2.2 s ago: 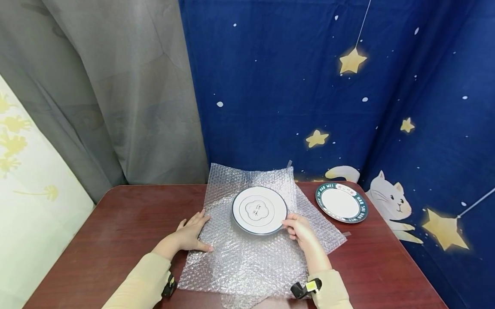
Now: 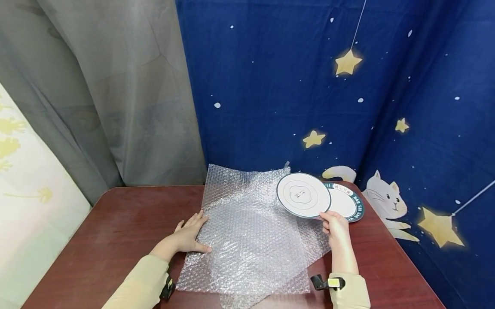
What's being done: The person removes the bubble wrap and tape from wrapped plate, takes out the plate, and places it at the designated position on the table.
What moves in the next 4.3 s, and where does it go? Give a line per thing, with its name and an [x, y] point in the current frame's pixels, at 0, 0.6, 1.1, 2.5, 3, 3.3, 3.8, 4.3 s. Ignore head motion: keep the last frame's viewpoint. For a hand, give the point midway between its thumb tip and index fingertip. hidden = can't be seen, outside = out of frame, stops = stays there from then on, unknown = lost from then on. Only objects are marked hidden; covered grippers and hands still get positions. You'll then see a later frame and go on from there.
white plate with dark rim and cartoon drawing: [303, 195] [317, 195] [328, 196] [340, 204] stops
right hand: [317, 214] [328, 215] [336, 218] [343, 221] stops

